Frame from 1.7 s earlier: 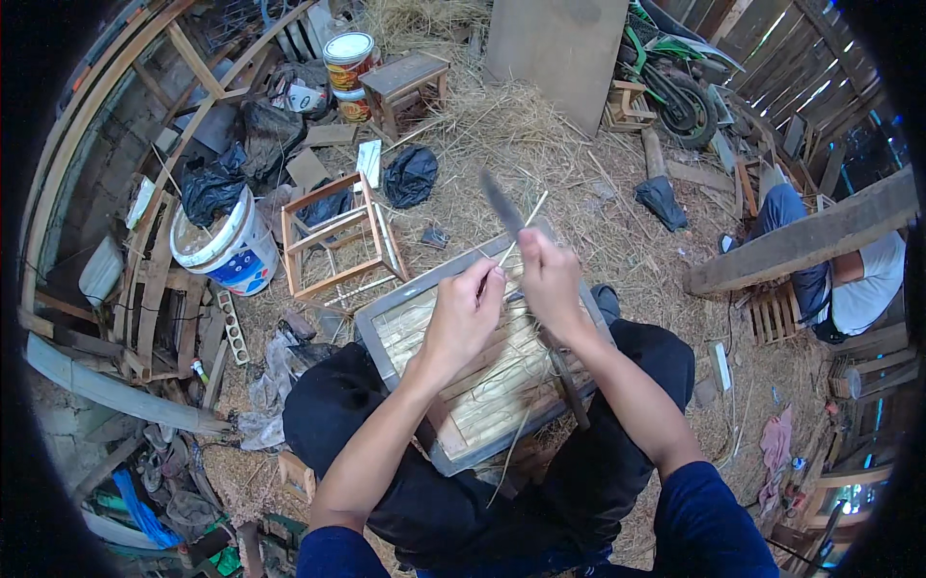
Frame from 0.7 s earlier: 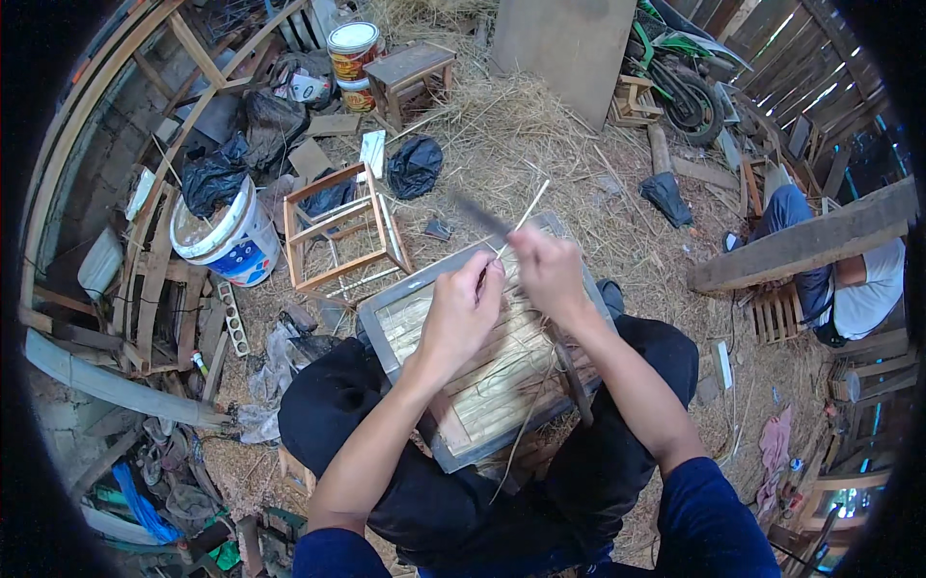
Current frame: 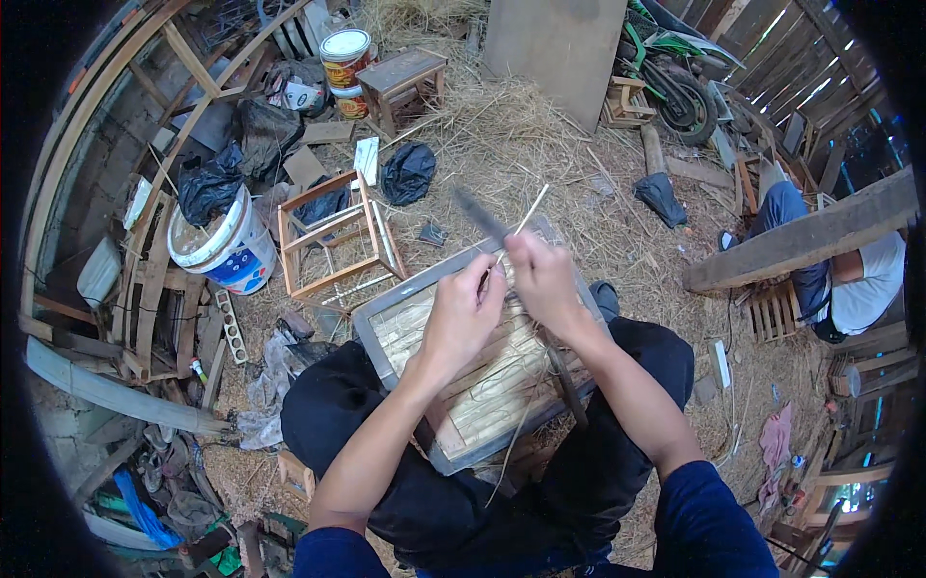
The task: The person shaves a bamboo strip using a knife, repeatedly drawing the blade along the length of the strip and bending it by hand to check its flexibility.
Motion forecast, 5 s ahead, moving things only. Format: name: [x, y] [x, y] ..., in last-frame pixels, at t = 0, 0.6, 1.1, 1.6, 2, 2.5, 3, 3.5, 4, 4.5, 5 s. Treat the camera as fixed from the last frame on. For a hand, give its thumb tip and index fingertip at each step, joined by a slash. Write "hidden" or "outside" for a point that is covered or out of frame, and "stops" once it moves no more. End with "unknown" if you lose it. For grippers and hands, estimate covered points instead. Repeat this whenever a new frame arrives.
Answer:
knife with dark handle: [496, 231] [511, 211] [523, 198] [508, 207] [518, 204] [510, 212] [488, 239] [500, 221] [531, 190] [490, 233] [509, 207]
left hand: [500, 274]/[498, 273] [492, 267]/[499, 260] [492, 267]/[495, 274] [496, 271]/[492, 279] [500, 269]/[499, 274] [496, 264]/[498, 270] [494, 269]/[497, 268] [491, 269]/[496, 254] [495, 271]/[498, 261] [495, 269]/[499, 257] [489, 267]/[493, 247]
right hand: [510, 235]/[517, 250] [519, 222]/[530, 238] [526, 217]/[531, 232] [513, 227]/[519, 243] [520, 217]/[526, 237] [513, 229]/[521, 243] [510, 236]/[517, 249] [513, 226]/[524, 237] [531, 209]/[539, 230] [508, 236]/[519, 248] [521, 217]/[529, 232]

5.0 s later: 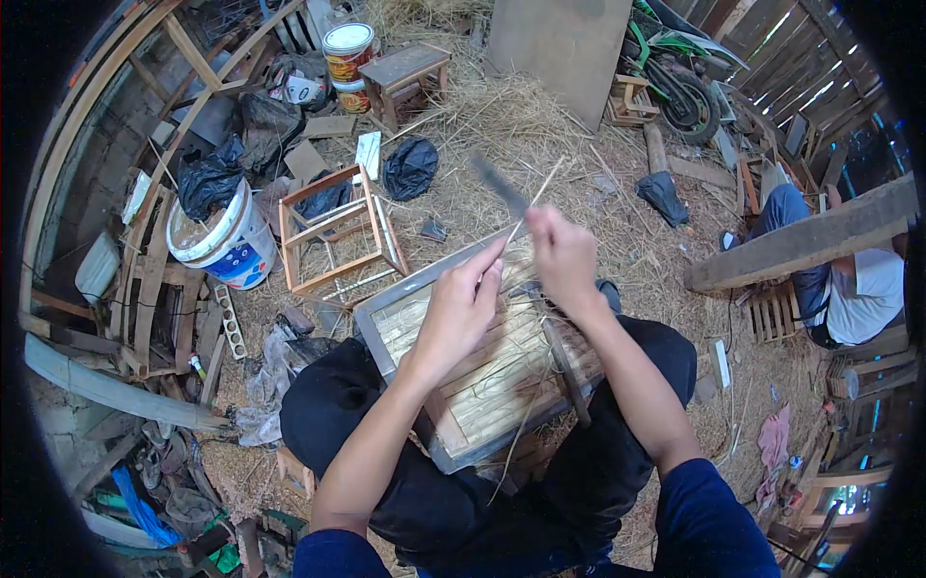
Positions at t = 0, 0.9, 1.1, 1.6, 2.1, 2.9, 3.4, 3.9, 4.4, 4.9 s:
knife with dark handle: [517, 204] [542, 191] [497, 228] [515, 204] [531, 195] [491, 247] [503, 238] [507, 222] [484, 249] [529, 210]
left hand: [496, 264]/[500, 244] [506, 277]/[508, 273] [502, 270]/[505, 266] [506, 272]/[509, 271] [510, 269]/[514, 266] [496, 255]/[498, 219] [502, 250]/[506, 221] [501, 262]/[508, 244] [492, 255]/[492, 232] [506, 246]/[508, 224]
right hand: [529, 214]/[535, 229] [542, 206]/[545, 228] [517, 232]/[526, 244] [528, 216]/[537, 234] [538, 211]/[538, 228] [516, 250]/[511, 239] [523, 242]/[527, 230] [533, 228]/[539, 219] [502, 257]/[508, 248] [543, 223]/[549, 214]

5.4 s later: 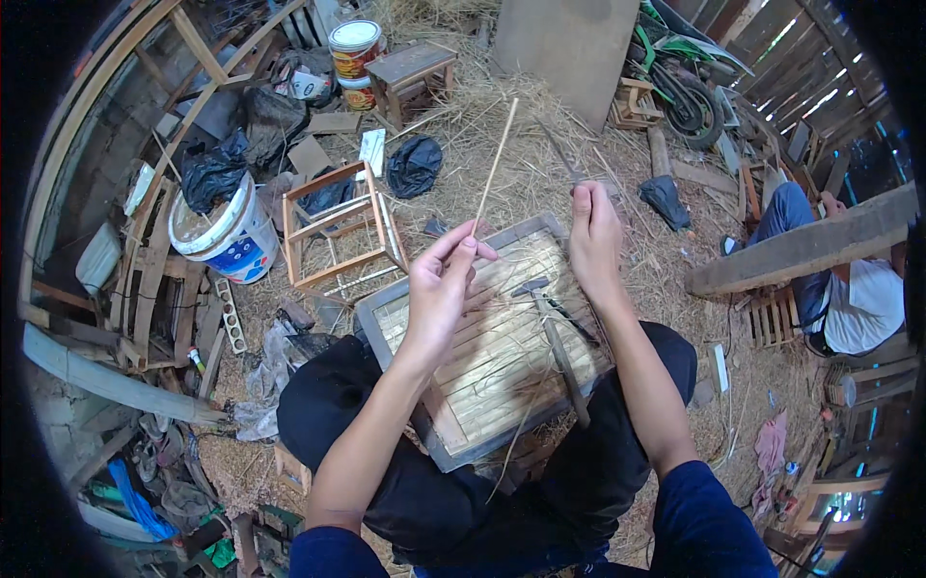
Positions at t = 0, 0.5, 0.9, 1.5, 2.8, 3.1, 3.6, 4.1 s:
knife with dark handle: [569, 171] [510, 225] [489, 248] [542, 202] [513, 236] [560, 190] [499, 230] [495, 226]
thin bamboo strip: [475, 228] [501, 230] [502, 230] [508, 229] [512, 244] [506, 245] [490, 253] [492, 272]
left hand: [473, 239]/[479, 221] [495, 252]/[499, 230] [495, 257]/[496, 232] [504, 243]/[507, 222] [506, 262]/[512, 247] [504, 253]/[509, 234] [494, 250]/[502, 247] [503, 263]/[508, 259]
right hand: [578, 189]/[574, 195] [519, 239]/[519, 236] [506, 254]/[512, 239] [556, 214]/[562, 206] [529, 241]/[537, 226] [565, 205]/[572, 198] [519, 240]/[530, 213] [525, 240]/[520, 202]

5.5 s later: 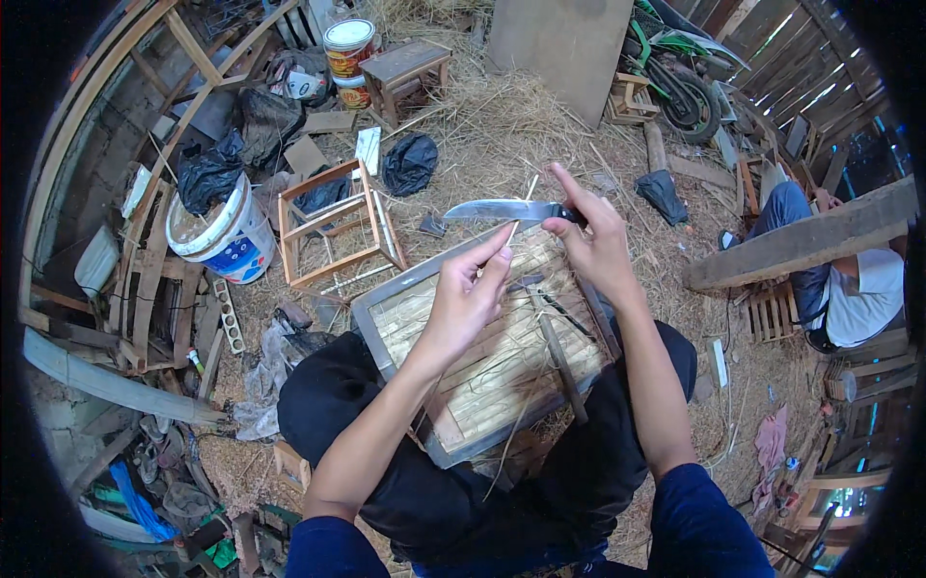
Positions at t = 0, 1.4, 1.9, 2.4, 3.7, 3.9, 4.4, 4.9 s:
knife with dark handle: [522, 211] [513, 224] [594, 170] [524, 208] [537, 191] [612, 157] [488, 232] [565, 178]
thin bamboo strip: [486, 282] [488, 285] [485, 297] [450, 299] [475, 314] [475, 313] [475, 292] [506, 273]
left hand: [506, 253]/[509, 228] [512, 256]/[517, 237] [504, 276]/[513, 254] [469, 263]/[481, 254] [495, 255]/[503, 275] [495, 261]/[500, 282] [485, 266]/[495, 274] [502, 271]/[508, 269]
right hand: [538, 228]/[552, 168] [534, 233]/[540, 210] [610, 196]/[613, 182] [535, 228]/[541, 211] [521, 219]/[524, 220] [580, 183]/[583, 184] [489, 251]/[497, 242] [549, 203]/[549, 211]

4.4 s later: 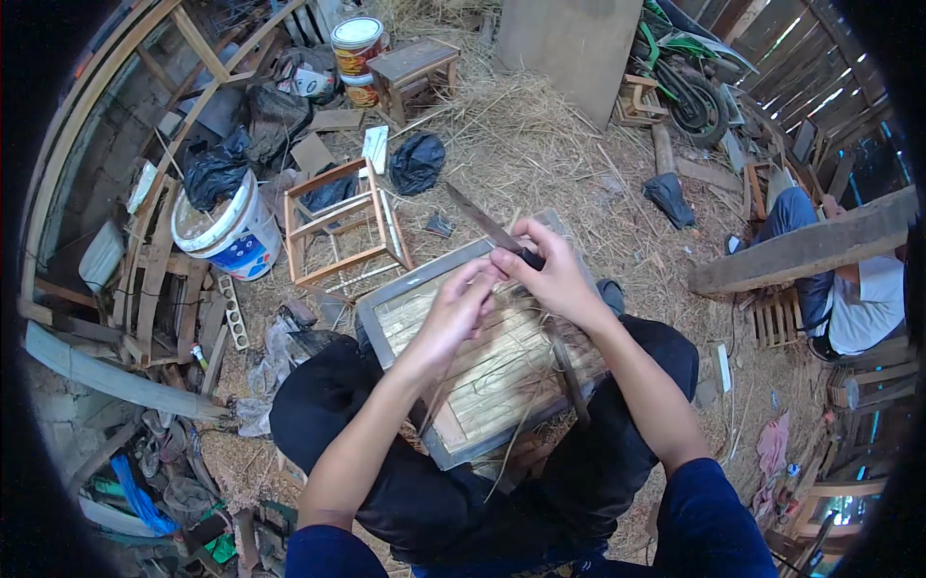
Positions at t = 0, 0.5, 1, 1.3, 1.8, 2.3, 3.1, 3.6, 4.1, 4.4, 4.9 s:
knife with dark handle: [498, 233] [577, 179] [523, 201] [492, 241] [527, 210] [518, 231] [526, 207] [491, 238] [490, 248] [484, 253] [542, 191]
thin bamboo strip: [483, 293] [515, 274] [511, 236] [503, 227] [498, 231] [513, 238] [519, 244] [501, 235] [504, 243] [501, 240] [508, 238]
left hand: [494, 267]/[504, 275] [511, 272]/[518, 270] [505, 249]/[509, 240] [495, 242]/[500, 236] [494, 243]/[497, 232] [506, 257]/[511, 246] [512, 259]/[519, 255] [496, 252]/[500, 248] [499, 260]/[501, 263] [487, 263]/[492, 258] [503, 261]/[505, 267]
right hand: [499, 252]/[506, 243] [560, 204]/[559, 212] [533, 217]/[537, 212] [513, 246]/[519, 235] [529, 224]/[529, 222] [529, 225]/[533, 229] [533, 224]/[543, 228] [509, 250]/[515, 238] [506, 253]/[517, 252] [500, 259]/[511, 254] [550, 206]/[558, 213]

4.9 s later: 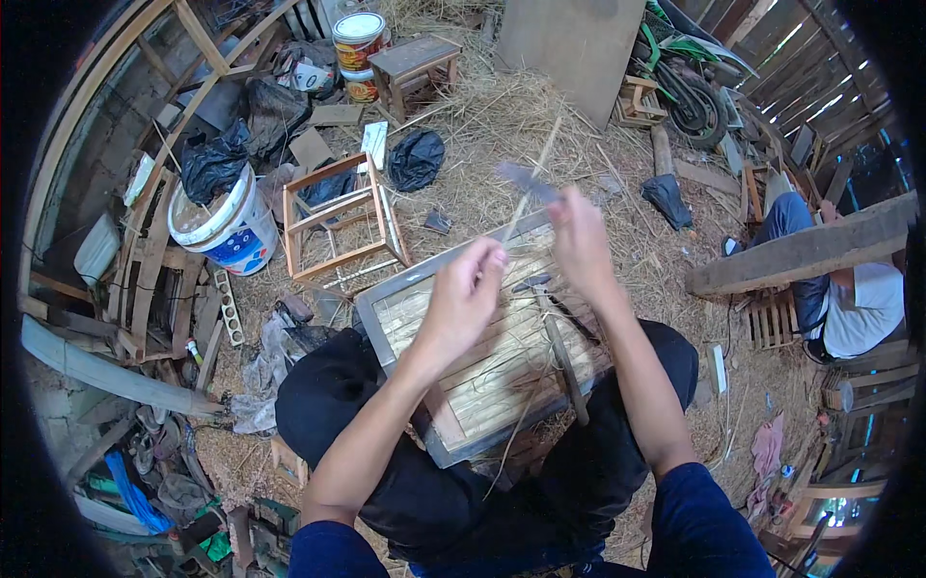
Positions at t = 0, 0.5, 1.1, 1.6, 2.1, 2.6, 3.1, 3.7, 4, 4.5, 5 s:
knife with dark handle: [540, 189] [478, 247] [563, 178] [480, 247] [493, 249] [553, 193] [535, 212] [583, 193] [600, 192] [512, 232] [492, 246]
thin bamboo strip: [506, 236] [490, 232] [517, 244] [497, 239] [509, 238] [500, 239] [519, 221] [525, 230] [519, 231] [515, 230] [511, 235]
left hand: [502, 259]/[503, 265] [485, 252]/[491, 256] [509, 261]/[508, 271] [488, 261]/[487, 268] [501, 261]/[505, 259] [497, 258]/[498, 258] [508, 255]/[508, 225] [506, 255]/[508, 235] [501, 249]/[502, 236] [493, 251]/[499, 246] [500, 256]/[506, 245]
right hand: [548, 205]/[555, 212] [490, 256]/[511, 250] [561, 198]/[565, 214] [491, 255]/[511, 254] [501, 257]/[523, 250] [566, 196]/[573, 211] [515, 226]/[536, 213] [559, 200]/[557, 211] [576, 194]/[570, 213] [513, 242]/[522, 223] [503, 256]/[508, 246]

